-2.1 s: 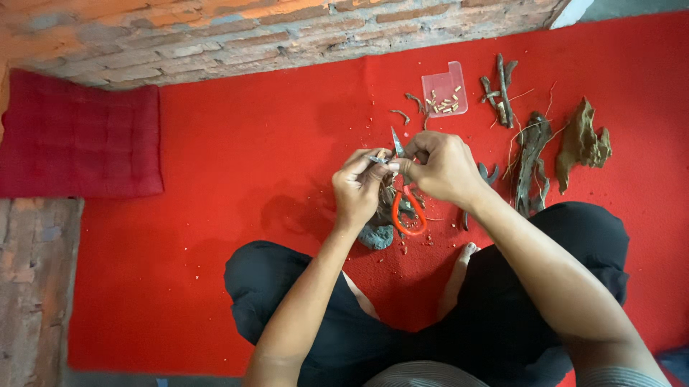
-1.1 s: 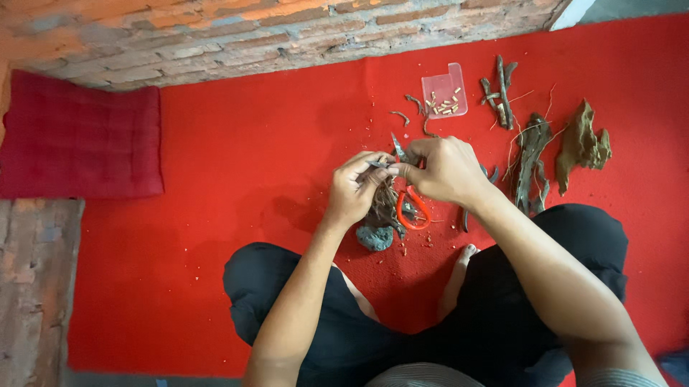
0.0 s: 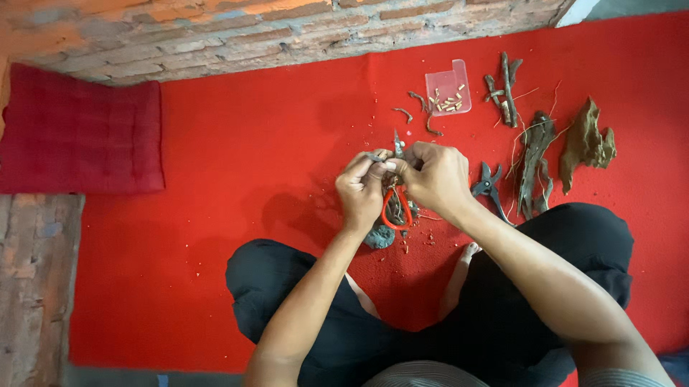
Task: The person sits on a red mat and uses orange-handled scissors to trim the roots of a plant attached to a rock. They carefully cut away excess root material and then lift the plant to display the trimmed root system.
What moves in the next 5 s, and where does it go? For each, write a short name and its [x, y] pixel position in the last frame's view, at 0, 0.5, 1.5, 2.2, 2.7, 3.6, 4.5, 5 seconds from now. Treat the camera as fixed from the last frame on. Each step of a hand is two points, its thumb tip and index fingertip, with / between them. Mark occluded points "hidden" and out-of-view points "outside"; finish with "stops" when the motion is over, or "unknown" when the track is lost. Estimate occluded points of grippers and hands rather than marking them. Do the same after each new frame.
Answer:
left hand: [385, 159]/[390, 155] [387, 156]/[390, 144] [385, 158]/[391, 157] [389, 163]/[397, 154] [396, 165]/[400, 156] [388, 164]/[389, 157] [393, 167]/[392, 140] [392, 167]/[394, 140]
right hand: [393, 164]/[409, 168] [395, 159]/[406, 161] [397, 168]/[411, 168] [401, 171]/[413, 170] [403, 172]/[415, 171] [398, 155]/[409, 157] [406, 172]/[412, 165] [405, 176]/[411, 170]

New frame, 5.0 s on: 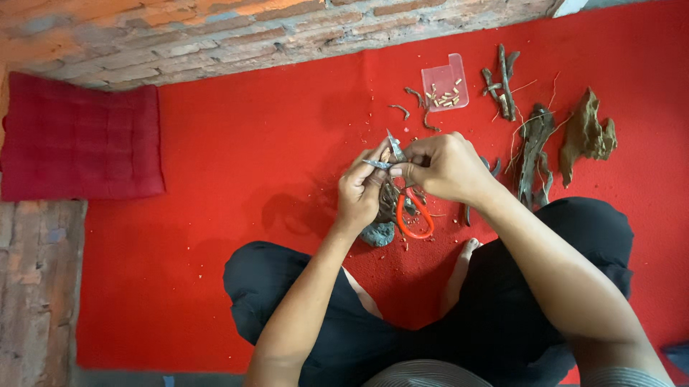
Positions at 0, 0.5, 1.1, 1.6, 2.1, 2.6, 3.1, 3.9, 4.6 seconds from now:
left hand: [385, 166]/[386, 139] [388, 170]/[387, 145] [385, 166]/[382, 151] [387, 167]/[384, 145] [382, 166]/[380, 151] [382, 166]/[381, 151] [386, 166]/[386, 151] [376, 165]/[376, 153] [379, 168]/[387, 164]

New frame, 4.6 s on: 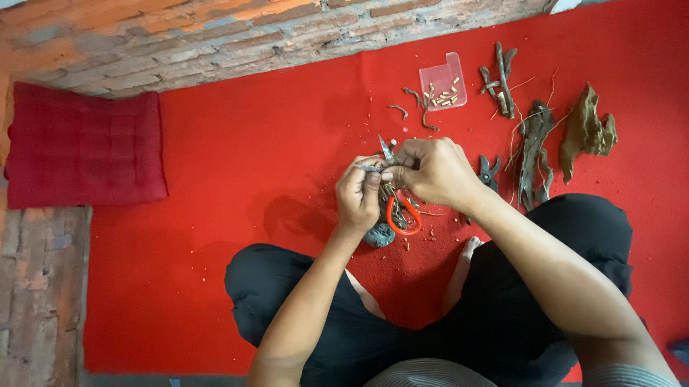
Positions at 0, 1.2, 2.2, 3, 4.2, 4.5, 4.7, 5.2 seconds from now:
orange-handled scissors: [397, 178] [397, 175] [407, 159] [429, 153] [414, 170] [407, 176] [407, 176] [396, 177]
left hand: [374, 169]/[383, 164] [377, 166]/[388, 158] [366, 171]/[373, 161] [398, 173]/[372, 147] [395, 172]/[379, 150] [391, 169]/[387, 152] [390, 170]/[387, 154] [379, 163]/[385, 159]
right hand: [387, 175]/[399, 168] [388, 174]/[404, 168] [402, 153]/[413, 153] [425, 139]/[430, 143] [405, 163]/[410, 163] [396, 170]/[408, 170] [397, 171]/[408, 171] [390, 168]/[402, 170]

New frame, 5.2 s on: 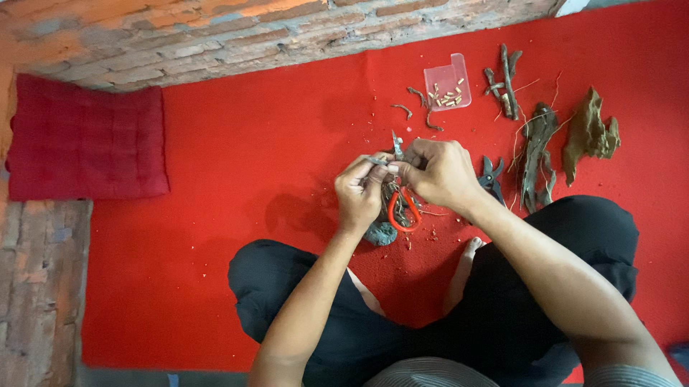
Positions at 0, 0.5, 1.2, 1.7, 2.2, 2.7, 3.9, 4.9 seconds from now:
orange-handled scissors: [403, 175] [399, 173] [402, 177] [397, 176] [398, 175] [403, 174] [395, 176] [433, 151]
left hand: [387, 161]/[393, 157] [381, 160]/[387, 154] [389, 163]/[393, 159] [382, 162]/[387, 156] [382, 162]/[386, 157] [389, 163]/[393, 152] [382, 163]/[385, 159] [389, 163]/[361, 138]
right hand: [397, 166]/[409, 169] [392, 166]/[406, 167] [394, 169]/[410, 173] [391, 167]/[405, 172] [391, 168]/[406, 172] [392, 171]/[407, 170] [390, 169]/[403, 171] [428, 135]/[435, 144]

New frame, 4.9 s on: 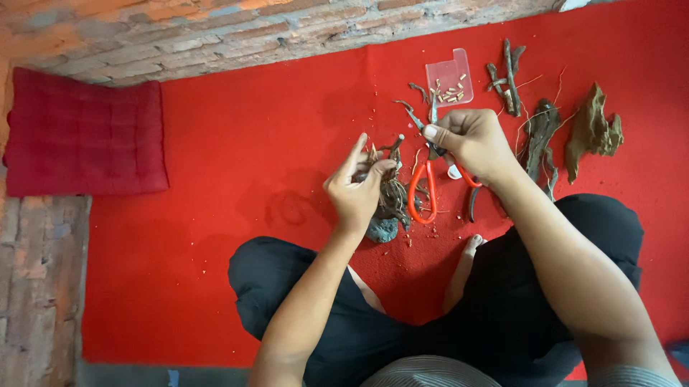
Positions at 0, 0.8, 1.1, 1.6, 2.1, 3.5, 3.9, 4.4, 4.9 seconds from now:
orange-handled scissors: [435, 148] [453, 121] [500, 115] [535, 178] [531, 193] [464, 147] stops
thin light-brown root twig: [372, 156] [372, 182] [365, 188] [395, 197] [401, 208] [384, 177] [384, 188] hidden hidden
left hand: [391, 160]/[362, 135] [373, 149]/[368, 142] [362, 148]/[358, 144] [366, 167]/[370, 160] [377, 178]/[375, 169] [391, 182]/[383, 170] [379, 193]/[378, 185] stops
right hand: [430, 132]/[437, 141] [436, 120]/[459, 105] [473, 102]/[491, 102] [521, 148]/[529, 169] [525, 183]/[527, 178] [381, 202]/[384, 197] [394, 187]/[386, 177] [385, 187]/[378, 181] [390, 181]/[385, 175]

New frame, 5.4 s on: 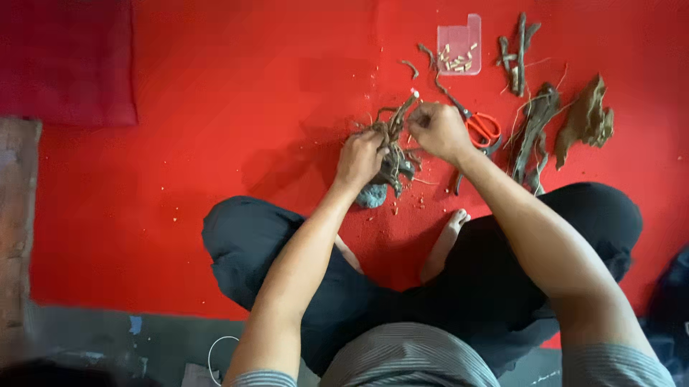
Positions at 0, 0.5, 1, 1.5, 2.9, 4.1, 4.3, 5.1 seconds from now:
driftwood tree with tangled roots: [389, 157] [389, 157] [389, 157] [389, 157] [389, 157] [381, 153] [380, 153] [397, 102]
left hand: [387, 152]/[384, 141] [387, 156]/[386, 146] [383, 157]/[381, 144] [386, 151]/[385, 134] [392, 148]/[391, 133] [330, 122]/[323, 99] [328, 122]/[318, 102] [309, 114]/[338, 124]
right hand: [411, 127]/[411, 123] [410, 130]/[410, 128] [410, 129]/[409, 126] [404, 137]/[405, 125] [392, 143]/[397, 137] [388, 145]/[394, 141] [386, 146]/[391, 143] [445, 75]/[450, 77]

